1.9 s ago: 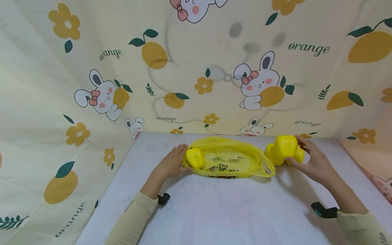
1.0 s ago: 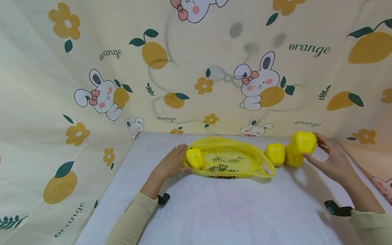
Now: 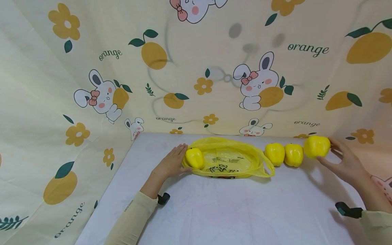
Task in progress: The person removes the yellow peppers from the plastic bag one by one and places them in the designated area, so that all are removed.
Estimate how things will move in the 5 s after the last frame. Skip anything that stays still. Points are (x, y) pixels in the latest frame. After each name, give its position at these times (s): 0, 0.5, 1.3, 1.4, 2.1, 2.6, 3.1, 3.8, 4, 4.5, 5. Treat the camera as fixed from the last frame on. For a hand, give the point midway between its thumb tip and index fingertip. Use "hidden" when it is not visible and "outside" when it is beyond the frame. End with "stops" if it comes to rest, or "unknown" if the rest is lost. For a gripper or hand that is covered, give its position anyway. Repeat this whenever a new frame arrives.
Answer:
yellow bell pepper: (317, 147) (317, 152) (314, 156) stops
right hand: (323, 146) (320, 151) (322, 156) (322, 156) (323, 154) (317, 149) (303, 147) (282, 148) (276, 147) (261, 149) (246, 152)

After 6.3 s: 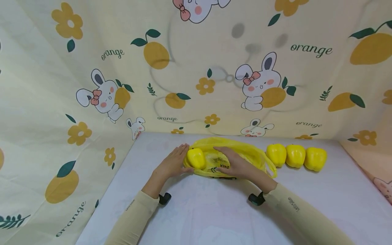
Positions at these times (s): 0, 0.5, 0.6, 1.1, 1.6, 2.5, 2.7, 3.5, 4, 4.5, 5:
yellow bell pepper: (196, 159) (196, 159) (196, 159) (196, 159) (197, 158) (203, 157) (207, 156) (224, 154) (235, 152) (247, 151) (264, 150)
right hand: (219, 158) (212, 158) (211, 158) (207, 158) (205, 158) (210, 157) (214, 156) (231, 155) (243, 154) (255, 152) (271, 152)

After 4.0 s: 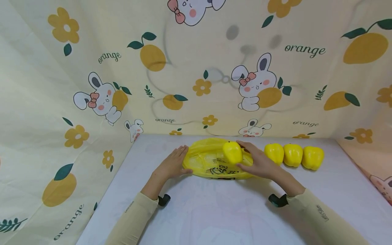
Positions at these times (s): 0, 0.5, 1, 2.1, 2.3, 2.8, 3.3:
yellow bell pepper: (233, 152) (245, 151) (261, 150) (303, 146) (311, 145) (326, 145) hidden
right hand: (240, 154) (252, 152) (268, 151) (310, 148) (317, 147) (333, 147) unknown

